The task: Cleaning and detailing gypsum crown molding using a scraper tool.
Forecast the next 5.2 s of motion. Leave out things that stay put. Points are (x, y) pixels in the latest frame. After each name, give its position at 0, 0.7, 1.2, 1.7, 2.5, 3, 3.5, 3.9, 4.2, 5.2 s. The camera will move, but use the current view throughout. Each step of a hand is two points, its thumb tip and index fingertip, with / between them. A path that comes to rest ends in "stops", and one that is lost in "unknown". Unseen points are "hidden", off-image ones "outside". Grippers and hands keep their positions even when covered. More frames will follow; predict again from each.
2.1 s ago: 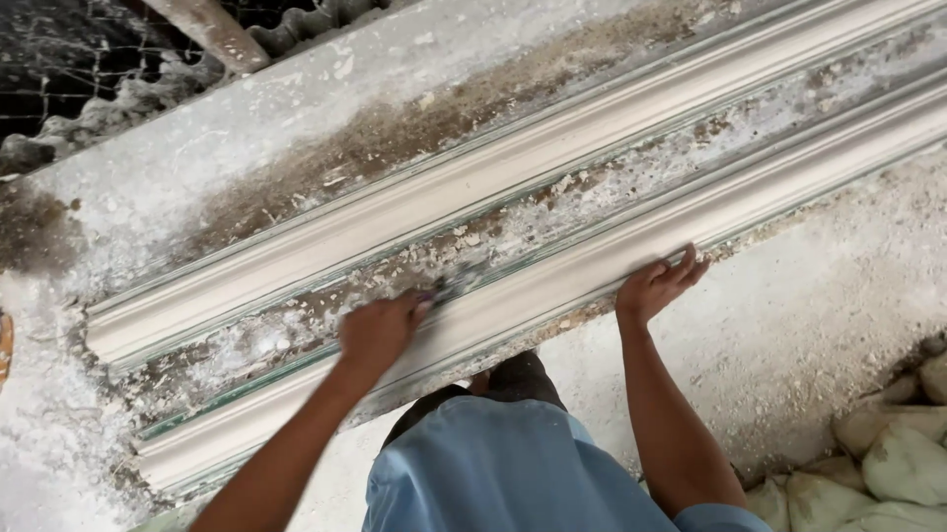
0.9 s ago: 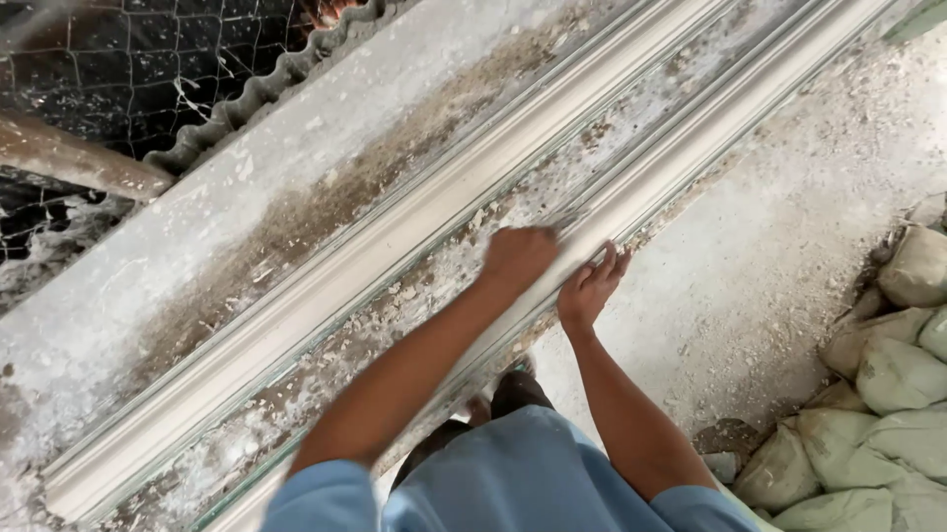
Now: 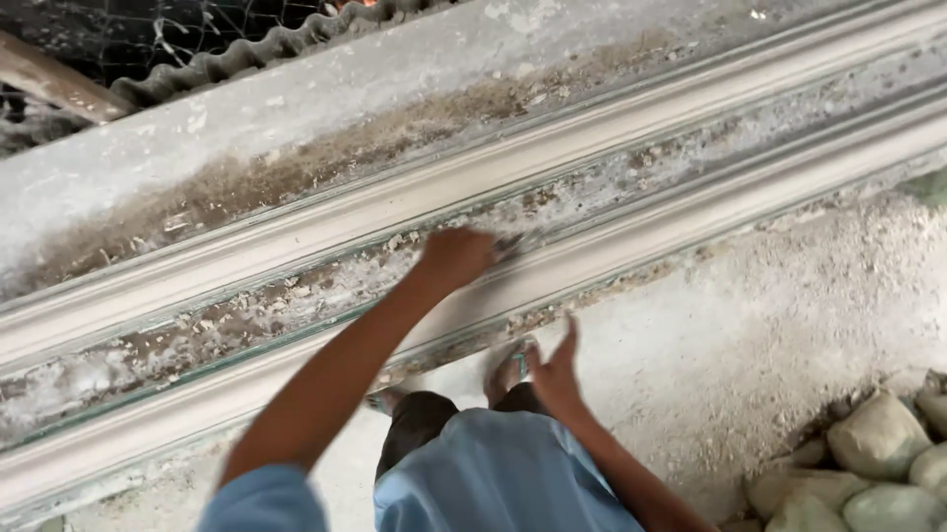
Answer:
metal scraper with purple handle: (507, 247) (643, 224) (420, 321) (568, 261) (684, 215) (483, 288) (538, 273) (452, 291) (671, 217) (754, 163)
left hand: (488, 266)/(475, 265) (603, 242)/(602, 237) (375, 339)/(405, 314) (539, 277)/(550, 266) (657, 233)/(649, 236) (466, 307)/(465, 291) (517, 297)/(518, 279) (428, 310)/(430, 288) (643, 238)/(627, 240) (735, 168)/(736, 164)
right hand: (535, 348)/(572, 318) (698, 229)/(722, 225) (697, 229)/(717, 224) (696, 237)/(717, 226) (698, 240)/(721, 225) (700, 236)/(721, 225) (697, 244)/(718, 234) (700, 247)/(723, 240) (707, 250)/(729, 241) (785, 230)/(812, 214)

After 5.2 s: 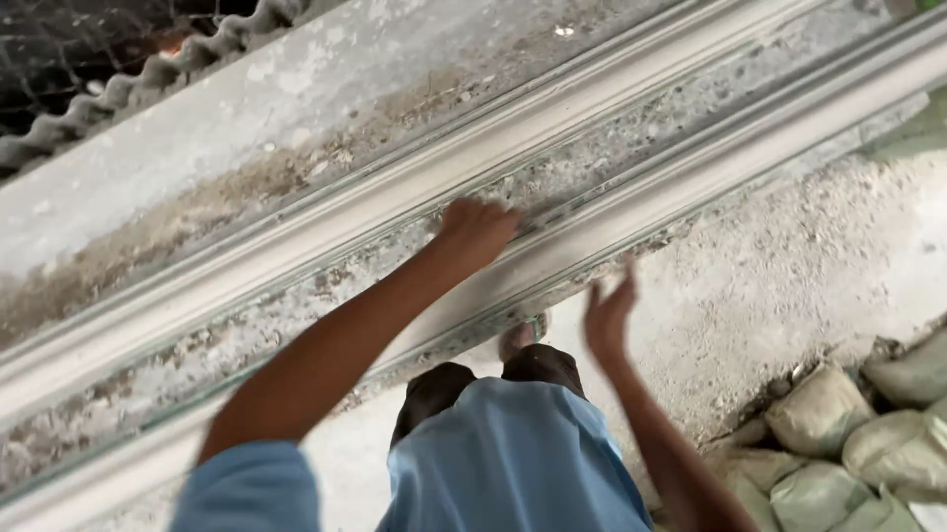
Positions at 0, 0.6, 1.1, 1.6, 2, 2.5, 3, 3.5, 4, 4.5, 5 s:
metal scraper with purple handle: (525, 223) (539, 242) (387, 294) (687, 148) (538, 238) (712, 144) (643, 194) (718, 136) (700, 150) (662, 186) (909, 19)
left hand: (500, 233)/(506, 225) (512, 268)/(513, 260) (370, 317)/(369, 299) (660, 171)/(651, 170) (534, 247)/(524, 240) (678, 181)/(684, 157) (610, 223)/(628, 204) (692, 168)/(707, 140) (679, 178)/(686, 150) (658, 210)/(648, 185) (887, 45)/(875, 35)
right hand: (594, 282)/(630, 260) (723, 204)/(738, 193) (720, 211)/(741, 196) (719, 209)/(743, 191) (728, 206)/(752, 188) (721, 211)/(743, 189) (756, 210)/(781, 184) (817, 155)/(867, 110) (812, 166)/(875, 118) (812, 169)/(867, 116) (870, 145)/(902, 101)

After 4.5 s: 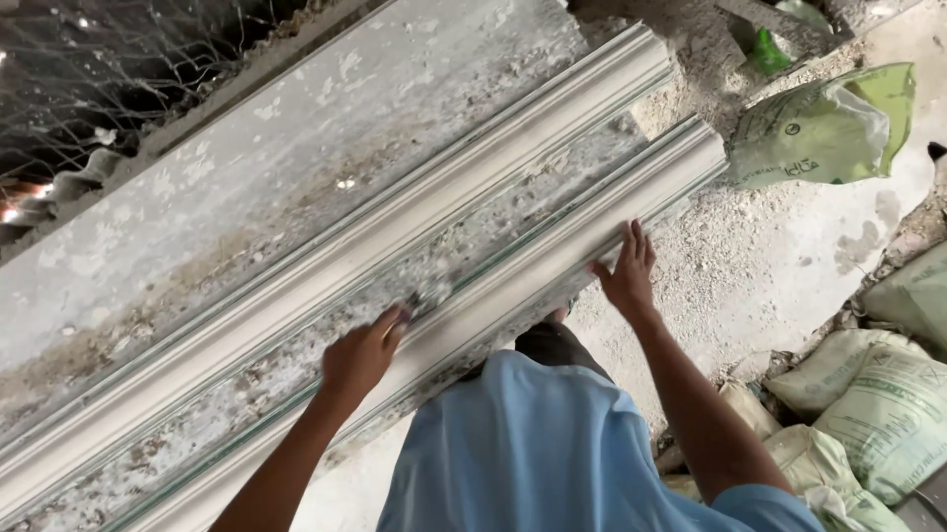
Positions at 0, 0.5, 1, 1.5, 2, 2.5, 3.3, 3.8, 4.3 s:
metal scraper with purple handle: (417, 303) (646, 147) (543, 256) (672, 140) (625, 179) (656, 153) (681, 127) (473, 331) (364, 529)
left hand: (409, 327)/(406, 301) (628, 170)/(624, 158) (511, 284)/(534, 259) (648, 167)/(649, 160) (613, 195)/(607, 181) (654, 170)/(652, 160) (676, 143)/(663, 132) (497, 357)/(476, 348) outside
right hand: (588, 268)/(629, 224) (624, 254)/(650, 216) (677, 205)/(685, 198) (672, 205)/(680, 202) (688, 206)/(696, 197) (665, 210)/(669, 202) (713, 193)/(723, 183) (579, 170)/(583, 172) (384, 472)/(395, 460)

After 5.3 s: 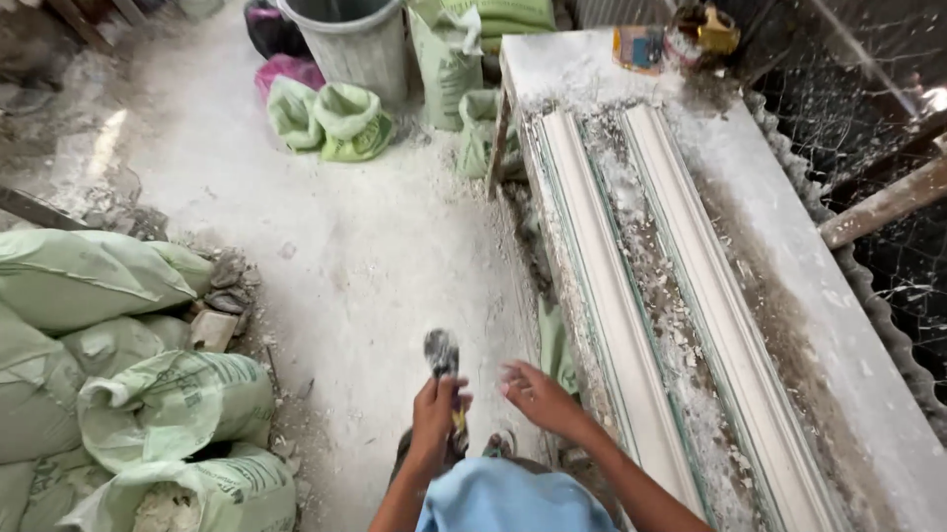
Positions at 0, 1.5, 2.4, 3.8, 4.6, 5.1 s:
metal scraper with purple handle: (444, 366) (530, 114) (537, 127) (537, 146) (500, 119) (505, 122)
left hand: (445, 384)/(460, 390) (520, 103)/(530, 103) (519, 119)/(531, 119) (497, 98)/(501, 91) (494, 128)/(494, 144) (495, 123)/(491, 139)
right hand: (503, 393)/(502, 376) (525, 120)/(538, 120) (531, 126)/(540, 127) (532, 148)/(535, 161) (504, 166)/(512, 174) (521, 237)/(519, 243)

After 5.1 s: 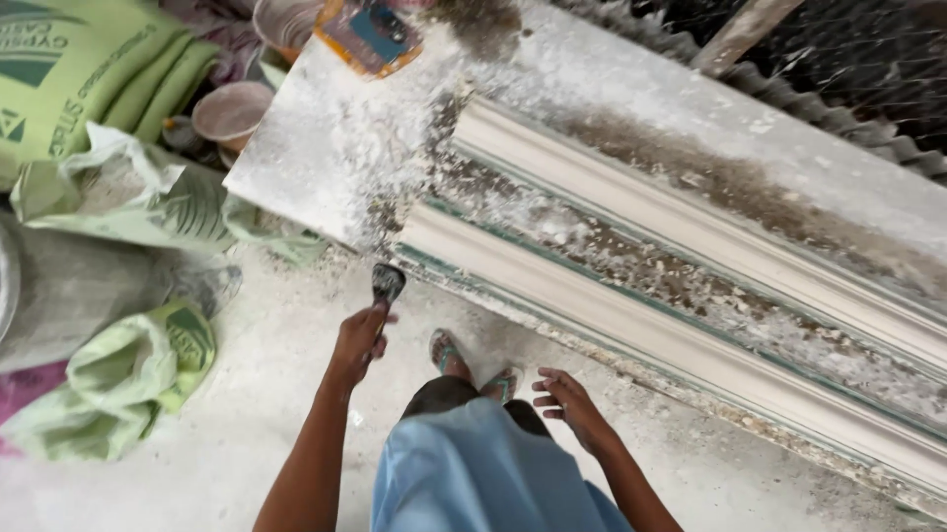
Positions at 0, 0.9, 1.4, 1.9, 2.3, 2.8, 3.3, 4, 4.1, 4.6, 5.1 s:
metal scraper with purple handle: (385, 291) (366, 282) (433, 250) (507, 283) (442, 267) (588, 338) (578, 345) (581, 319) (658, 361) (633, 345) (827, 456)
left hand: (382, 307)/(395, 320) (365, 290)/(372, 288) (401, 254)/(421, 242) (484, 279)/(501, 277) (405, 251)/(433, 249) (548, 322)/(555, 320) (553, 336)/(562, 333) (569, 319)/(561, 307) (639, 355)/(630, 345) (623, 347)/(614, 329) (796, 449)/(792, 442)
right hand: (552, 380)/(542, 371) (527, 361)/(523, 353) (569, 339)/(616, 359) (573, 340)/(625, 363) (574, 338)/(634, 367) (579, 344)/(621, 377) (574, 356)/(604, 361) (670, 465)/(691, 471) (709, 458)/(741, 471) (755, 433)/(799, 455) (749, 445)/(797, 452)

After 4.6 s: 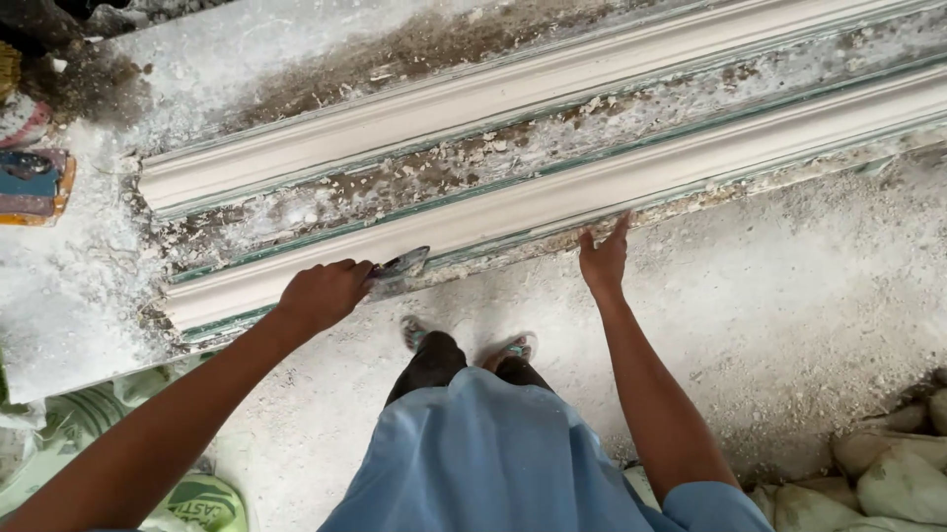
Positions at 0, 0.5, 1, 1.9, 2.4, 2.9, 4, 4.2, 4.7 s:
metal scraper with purple handle: (395, 267) (628, 200) (362, 292) (490, 240) (682, 176) (779, 143) (676, 169) (598, 190) (502, 238)
left hand: (381, 280)/(372, 269) (602, 217)/(599, 212) (312, 314)/(338, 290) (444, 269)/(468, 240) (642, 194)/(652, 177) (744, 159)/(739, 157) (652, 190)/(646, 174) (580, 202)/(582, 183) (442, 260)/(477, 233)
right hand: (580, 228)/(632, 210) (591, 238)/(630, 209) (607, 246)/(642, 220) (666, 260)/(669, 271) (749, 209)/(759, 200) (807, 181)/(831, 156) (780, 205)/(802, 189) (758, 215)/(768, 202) (729, 218)/(735, 205)

